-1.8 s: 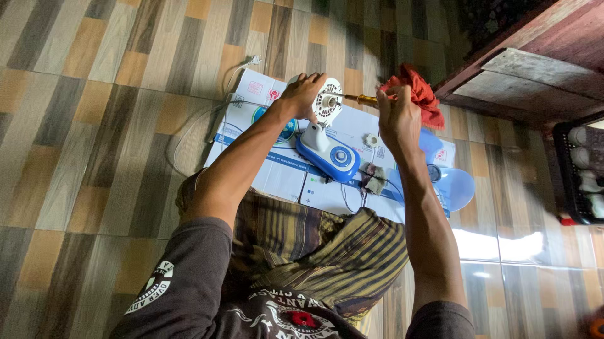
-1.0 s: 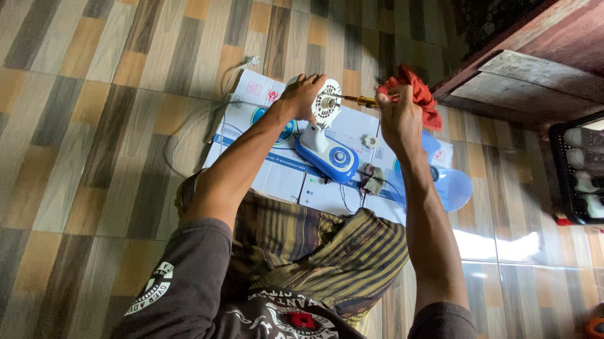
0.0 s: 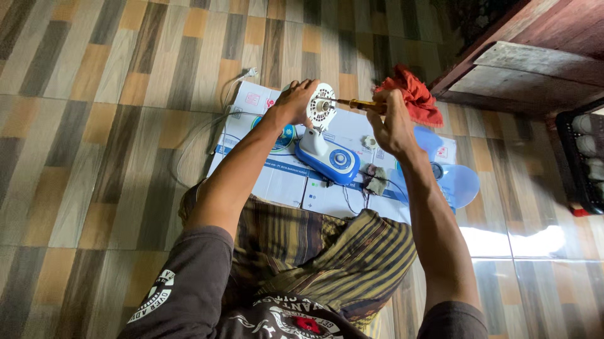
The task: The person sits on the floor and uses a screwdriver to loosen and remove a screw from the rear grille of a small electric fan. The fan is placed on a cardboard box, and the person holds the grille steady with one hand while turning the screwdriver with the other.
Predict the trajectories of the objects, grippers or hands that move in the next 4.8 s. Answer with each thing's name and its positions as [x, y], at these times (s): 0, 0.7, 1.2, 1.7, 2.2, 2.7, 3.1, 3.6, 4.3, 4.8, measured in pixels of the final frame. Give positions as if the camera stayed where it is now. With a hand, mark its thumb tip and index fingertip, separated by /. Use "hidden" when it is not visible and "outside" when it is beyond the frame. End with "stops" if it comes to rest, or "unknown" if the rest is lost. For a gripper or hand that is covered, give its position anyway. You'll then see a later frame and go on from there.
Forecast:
right hand: [370, 113]/[378, 99] [375, 107]/[385, 98] [374, 99]/[386, 101] [372, 101]/[381, 98] [370, 112]/[378, 102] [367, 105]/[383, 95] [370, 107]/[380, 101] [368, 112]/[376, 101] [370, 97]/[381, 100] [368, 106]/[376, 99]

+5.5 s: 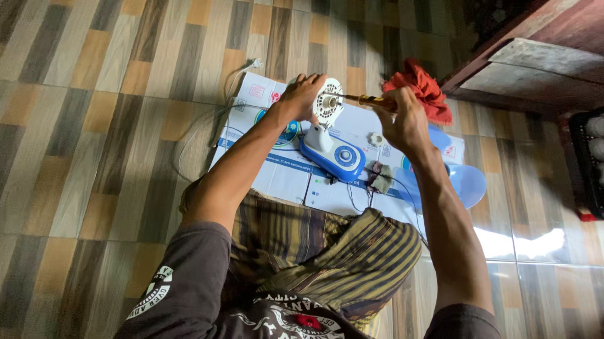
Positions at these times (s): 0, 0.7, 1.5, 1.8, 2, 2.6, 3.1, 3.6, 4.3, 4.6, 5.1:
left hand: [314, 127]/[324, 80] [314, 128]/[324, 76] [314, 128]/[324, 77] [314, 127]/[324, 78] [314, 127]/[324, 79] [314, 126]/[324, 76] [314, 127]/[321, 75] [313, 128]/[324, 76] [312, 125]/[322, 79] [313, 125]/[322, 77] [311, 126]/[318, 69]
right hand: [377, 108]/[388, 98] [383, 106]/[391, 100] [379, 101]/[392, 96] [377, 101]/[394, 89] [382, 111]/[391, 99] [382, 104]/[395, 92] [379, 96]/[390, 99] [379, 112]/[389, 103] [377, 109]/[383, 98] [381, 100]/[388, 104] [384, 108]/[390, 108]

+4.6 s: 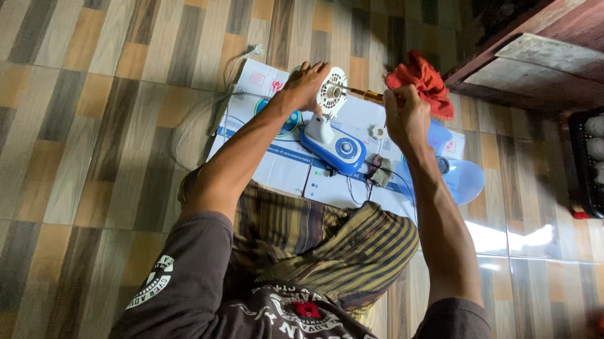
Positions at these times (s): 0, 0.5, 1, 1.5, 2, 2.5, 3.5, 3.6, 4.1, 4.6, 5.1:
amber-handled screwdriver: [369, 95] [376, 99] [386, 112] [383, 115] [379, 114] [377, 113] stops
right hand: [388, 93]/[394, 97] [391, 101]/[397, 101] [399, 113]/[405, 113] [395, 118]/[401, 117] [390, 118]/[396, 118] [387, 116]/[392, 115] [389, 109]/[400, 106] [389, 113]/[402, 105] [390, 111]/[398, 106] [387, 118]/[394, 111] [385, 126]/[391, 112]

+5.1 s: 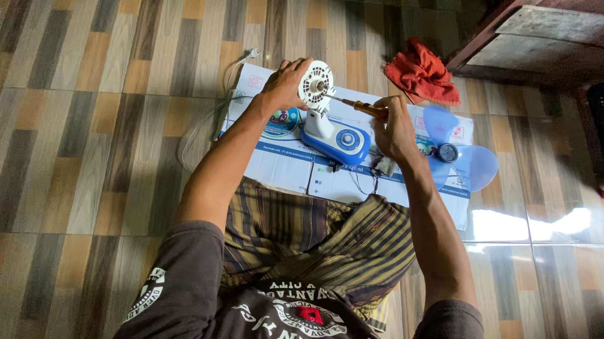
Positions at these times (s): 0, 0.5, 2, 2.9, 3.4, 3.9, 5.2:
right hand: [374, 119]/[379, 104] [376, 103]/[386, 102] [372, 102]/[388, 101] [372, 113]/[377, 100] [374, 102]/[388, 97] [377, 96]/[387, 93] [377, 101]/[389, 107]

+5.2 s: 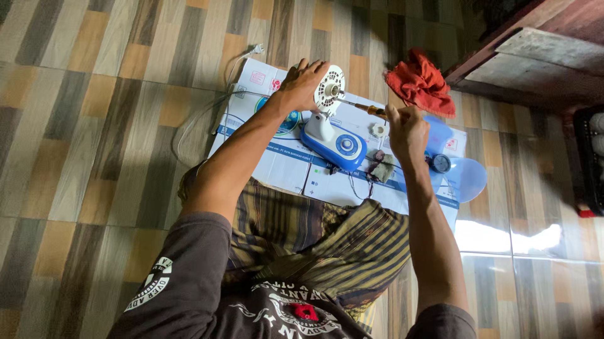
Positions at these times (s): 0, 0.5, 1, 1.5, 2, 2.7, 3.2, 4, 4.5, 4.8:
right hand: [389, 108]/[400, 115] [391, 113]/[398, 111] [390, 122]/[401, 112] [399, 110]/[406, 108] [398, 107]/[402, 112] [396, 106]/[402, 111] [387, 117]/[393, 112] [385, 109]/[396, 106] [386, 121]/[395, 110] [389, 106]/[396, 106]

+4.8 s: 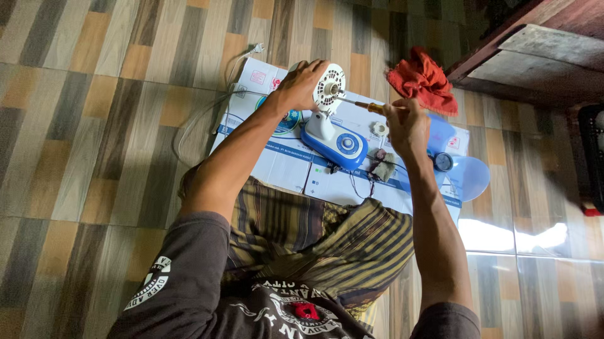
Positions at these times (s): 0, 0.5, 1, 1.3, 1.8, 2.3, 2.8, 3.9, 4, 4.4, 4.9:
right hand: [388, 105]/[395, 105] [392, 110]/[397, 104] [384, 120]/[392, 109] [390, 112]/[395, 116] [391, 114]/[399, 111] [388, 121]/[396, 110] [392, 111]/[404, 110] [394, 111]/[397, 111] [396, 106]/[400, 110] [388, 120]/[397, 110] [402, 107]/[407, 111]

